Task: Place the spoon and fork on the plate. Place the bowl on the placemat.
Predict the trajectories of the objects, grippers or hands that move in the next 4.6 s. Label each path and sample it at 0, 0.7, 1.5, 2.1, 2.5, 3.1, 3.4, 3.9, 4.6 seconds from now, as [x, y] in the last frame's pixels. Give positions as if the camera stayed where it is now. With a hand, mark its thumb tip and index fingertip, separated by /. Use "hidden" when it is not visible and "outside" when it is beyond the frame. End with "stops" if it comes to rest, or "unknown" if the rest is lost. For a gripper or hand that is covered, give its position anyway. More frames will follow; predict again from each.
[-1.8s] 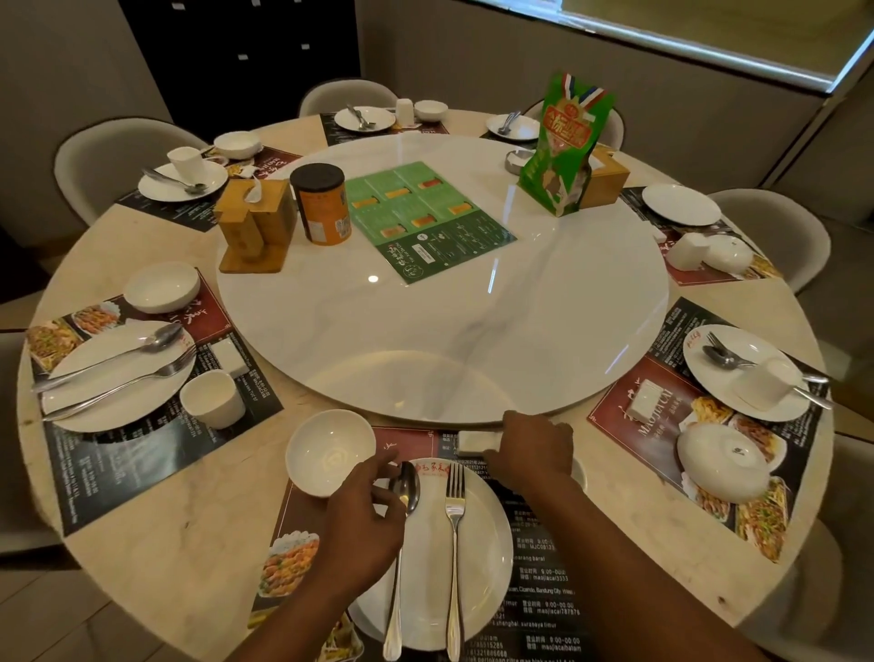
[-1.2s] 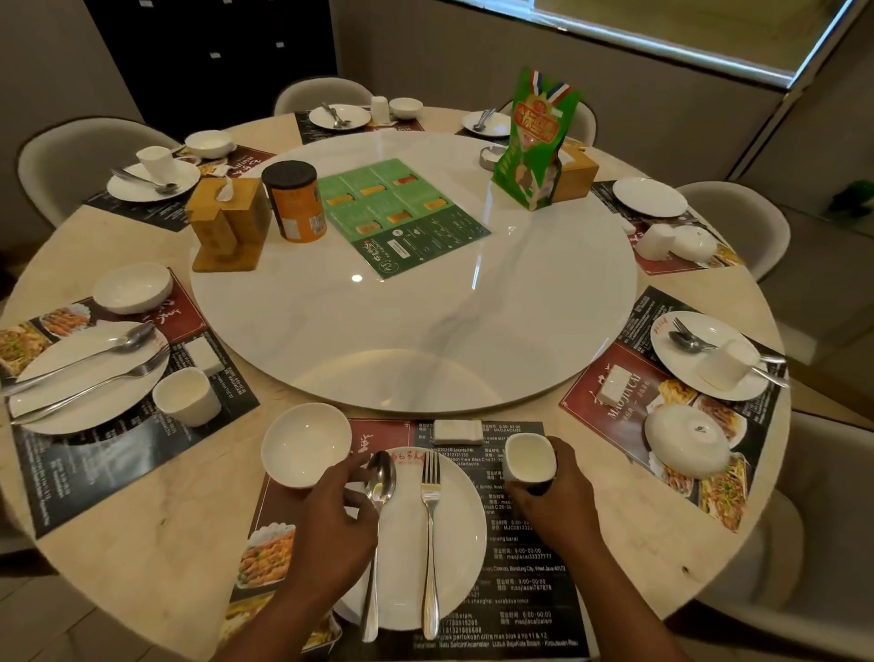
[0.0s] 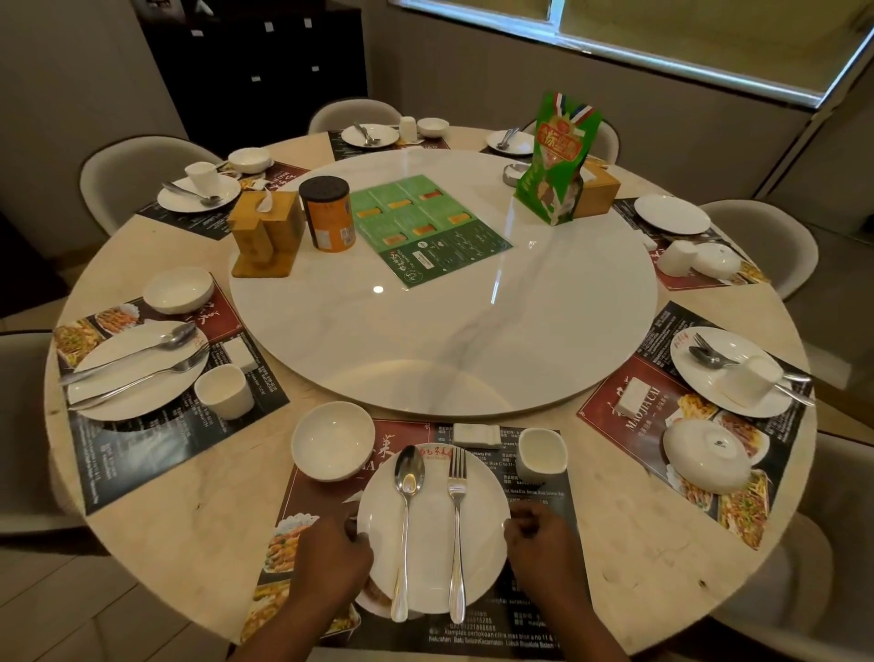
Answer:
white rectangular chopstick rest: [634, 396] [634, 396] [634, 396] [634, 396] [634, 396] [637, 396] [623, 404] [684, 295] [657, 327]
left hand: [364, 533]/[367, 520] [361, 537]/[366, 510] [416, 589]/[415, 539] [737, 578]/[723, 528] [739, 511]/[705, 466] [685, 411]/[673, 393] [682, 404]/[650, 385] [710, 366]/[687, 334] [687, 394]/[665, 368]
right hand: [507, 521]/[506, 507] [509, 523]/[508, 507] outside/[574, 653] [862, 601]/[847, 578] [810, 502]/[793, 468] [678, 401]/[652, 370] [660, 402]/[634, 380] [711, 299]/[691, 281] [678, 332]/[658, 321]

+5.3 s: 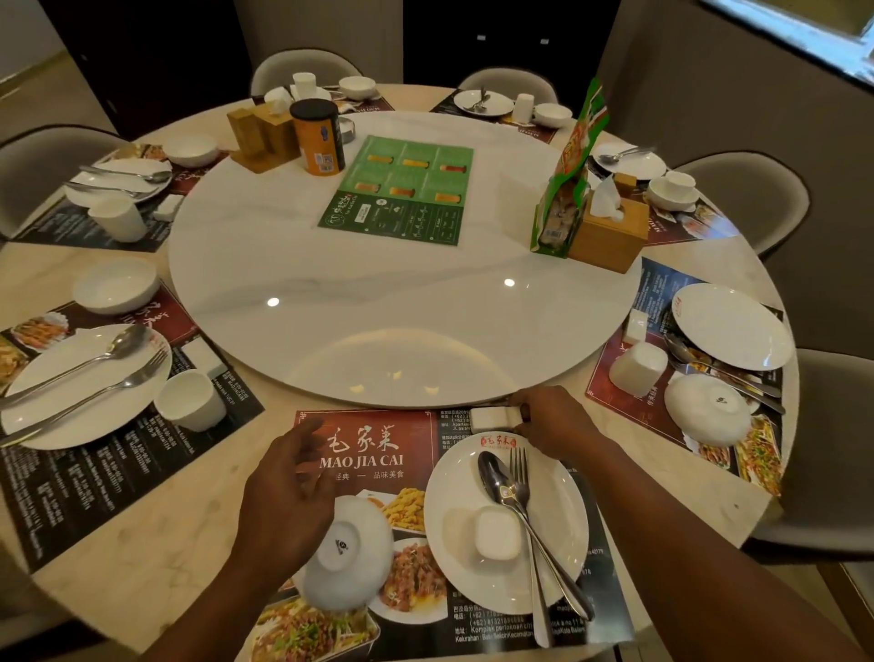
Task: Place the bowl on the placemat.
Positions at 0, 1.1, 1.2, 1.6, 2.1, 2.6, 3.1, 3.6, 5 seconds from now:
small white bowl: [344, 551] [323, 553] [319, 552] [316, 519] [317, 453] [326, 442] stops
left hand: [333, 472]/[320, 419] [292, 537]/[310, 502] [292, 546]/[315, 505] [291, 532]/[309, 479] [279, 430]/[294, 426] [283, 433]/[290, 406] [279, 434]/[290, 406] [278, 436]/[288, 406] [436, 542]/[436, 512]
right hand: [512, 428]/[507, 406] [311, 605]/[303, 492] [319, 603]/[310, 490] [275, 561]/[327, 470] [348, 433]/[337, 422] [365, 423]/[366, 424] [368, 425]/[371, 422] [372, 431]/[374, 422] [578, 514]/[567, 486]

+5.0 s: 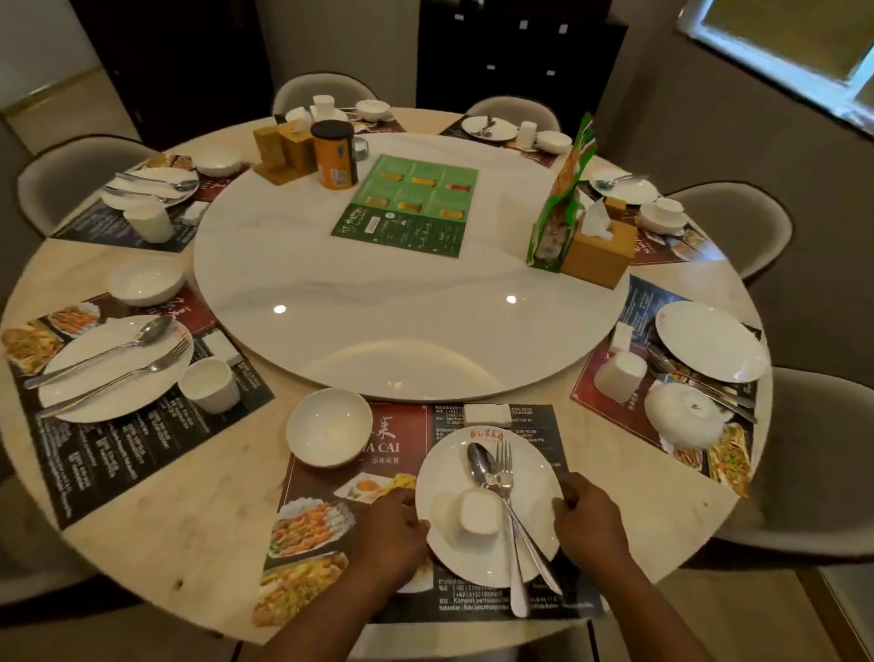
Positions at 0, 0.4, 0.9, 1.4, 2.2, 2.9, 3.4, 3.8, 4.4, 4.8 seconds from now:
white plate with red logo: [490, 505] [442, 510] [430, 502] stops
white teacup: [479, 513] [479, 513] [479, 513] [479, 513] [418, 503] [554, 441] [551, 427] [543, 432] stops
metal spoon: [508, 508] [508, 508] [508, 508] [508, 508] [508, 508] [508, 508] [508, 508] [508, 508] [508, 508] [449, 503]
left hand: [426, 519]/[427, 492] [369, 528]/[381, 492] [363, 518]/[369, 488] [362, 526]/[364, 496] [366, 492]/[368, 473] [517, 404]/[523, 394] [438, 439]/[445, 423] [409, 450]/[412, 432] [441, 505]/[432, 509] [442, 504]/[448, 519]
right hand: [557, 500]/[548, 476] [513, 509]/[505, 490] [500, 497]/[495, 477] [499, 492]/[494, 472] [405, 528]/[402, 462] [537, 473]/[560, 421] [537, 451]/[551, 409] [526, 453]/[542, 409] [512, 464]/[510, 442] [456, 520]/[457, 502]

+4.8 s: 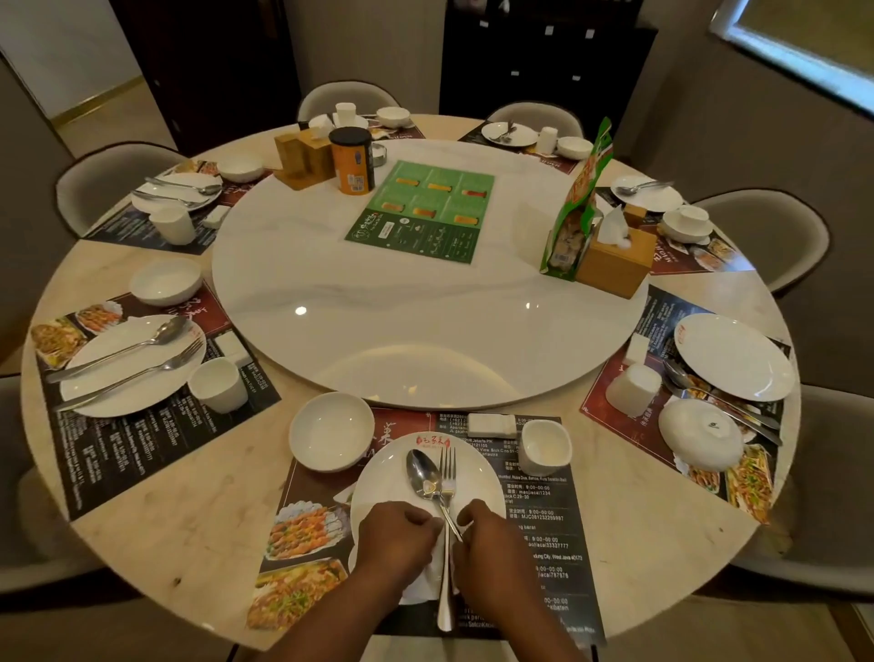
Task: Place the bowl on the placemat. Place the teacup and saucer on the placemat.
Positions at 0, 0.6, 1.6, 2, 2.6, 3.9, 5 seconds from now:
metal spoon: [445, 515] [400, 524] [396, 517] [395, 516] [395, 506] stops
metal fork: [447, 535] [443, 523] [449, 521] stops
left hand: [440, 516]/[445, 531] [410, 512]/[413, 522] [402, 501]/[399, 497] [401, 499]/[399, 494] [393, 498]/[386, 489] [351, 503]/[349, 491] [695, 449]/[669, 417]
right hand: [453, 532]/[456, 513] [433, 528]/[442, 515] [443, 525]/[450, 505] [444, 527]/[452, 510] [466, 511]/[475, 500] [509, 525]/[510, 512] [740, 419]/[728, 388]

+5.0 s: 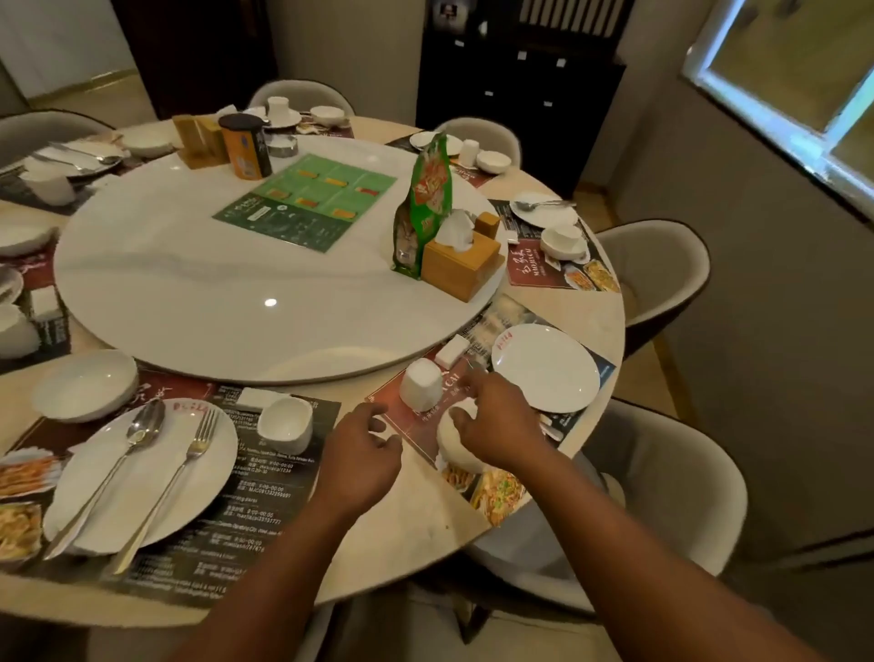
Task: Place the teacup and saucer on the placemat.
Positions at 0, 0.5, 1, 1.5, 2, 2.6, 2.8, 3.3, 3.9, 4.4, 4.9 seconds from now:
white teacup: [421, 385] [412, 380] [468, 317] [535, 286] [519, 302] [518, 306] [528, 300] stops
small white bowl: [459, 435] [459, 435] [459, 435] [459, 435] [459, 435] [459, 435] [459, 435] [475, 434] [480, 425] [451, 410] [426, 399]
left hand: [397, 434]/[388, 402] [398, 398]/[375, 372] [463, 306]/[451, 310] [576, 276]/[524, 252] [490, 327]/[461, 305] [480, 344]/[456, 323] [471, 362]/[444, 342] [488, 399]/[444, 389] [518, 434]/[459, 391] [487, 403]/[440, 399] [412, 407]/[391, 395]
right hand: [452, 410]/[456, 381] [405, 384]/[405, 350] [475, 316]/[483, 292] [546, 298]/[537, 261] [528, 311]/[524, 281] [530, 315]/[524, 282] [537, 300]/[539, 269] [525, 344]/[518, 340] [507, 414]/[483, 394] [470, 386]/[442, 372] [431, 361]/[425, 360]

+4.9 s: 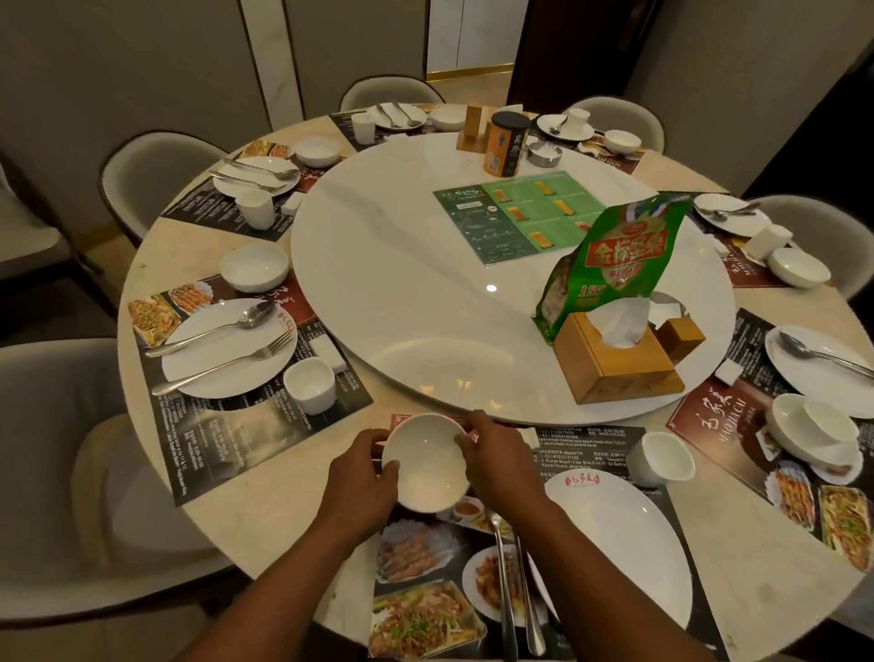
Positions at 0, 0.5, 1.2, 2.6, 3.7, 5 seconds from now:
white rectangular chopstick rest: [526, 438] [526, 438] [510, 438] [583, 444] [605, 444] [605, 449]
metal spoon and fork pair: [515, 584] [515, 584] [515, 584] [515, 584] [515, 584] [529, 551]
left hand: [396, 458]/[392, 431] [397, 446]/[398, 422] [434, 433]/[435, 406] [489, 471]/[493, 438] [509, 502]/[520, 479] [530, 540]/[535, 537]
right hand: [456, 432]/[457, 426] [462, 429]/[462, 421] [529, 440]/[520, 420] [585, 450]/[583, 429] [615, 450]/[615, 433] [537, 513]/[526, 525]

